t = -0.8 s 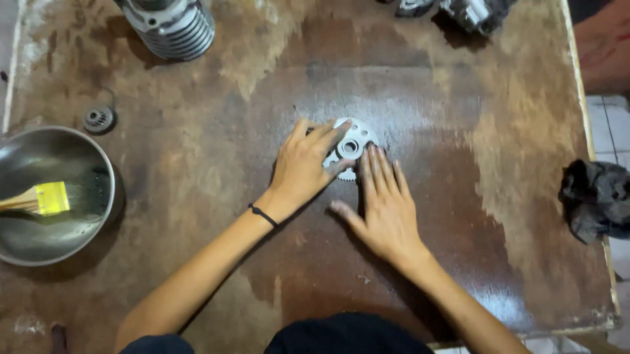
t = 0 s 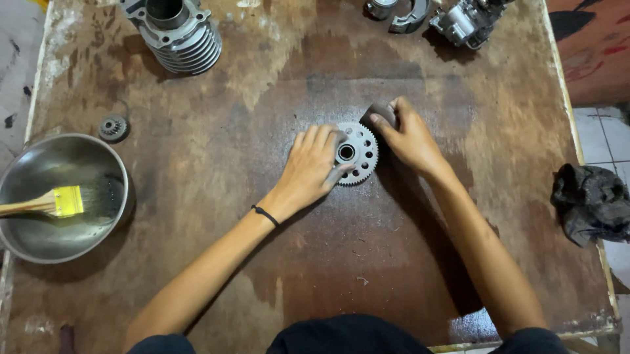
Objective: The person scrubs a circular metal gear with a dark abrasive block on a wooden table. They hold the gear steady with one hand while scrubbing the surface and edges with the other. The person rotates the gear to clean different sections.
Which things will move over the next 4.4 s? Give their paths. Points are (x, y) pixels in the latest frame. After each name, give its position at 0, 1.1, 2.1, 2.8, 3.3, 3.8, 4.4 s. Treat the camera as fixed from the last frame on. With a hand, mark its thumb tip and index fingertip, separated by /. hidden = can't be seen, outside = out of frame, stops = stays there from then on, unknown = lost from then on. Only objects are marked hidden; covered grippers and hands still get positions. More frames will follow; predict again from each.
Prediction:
large silver perforated gear: (348, 153) (362, 160) (353, 155) stops
dark abrasive block: (382, 117) (412, 153) (338, 158) (355, 142) (339, 170) (362, 172) (339, 153)
left hand: (356, 168)/(342, 136) (346, 155)/(335, 138) (330, 110)/(331, 90) stops
right hand: (373, 118)/(389, 115) (405, 156)/(407, 155) (321, 209)/(330, 156) (329, 184)/(343, 138) (311, 219)/(332, 161) (342, 220)/(356, 167) (320, 198)/(337, 146)

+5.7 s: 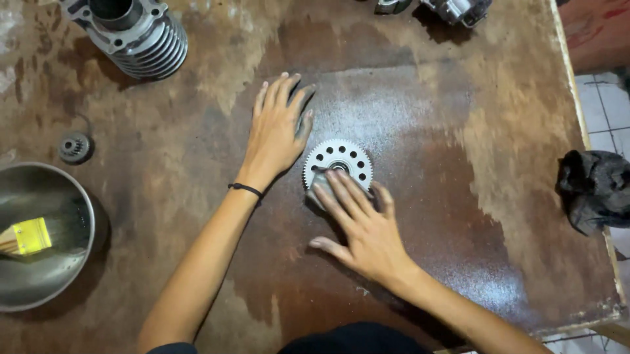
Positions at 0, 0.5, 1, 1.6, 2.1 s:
dark abrasive block: (324, 188) (345, 176) (341, 159) (353, 185) (328, 207)
right hand: (311, 243)/(318, 184) (326, 224)/(342, 170) (318, 209)/(335, 154) (332, 236)/(350, 179) (316, 260)/(327, 202)

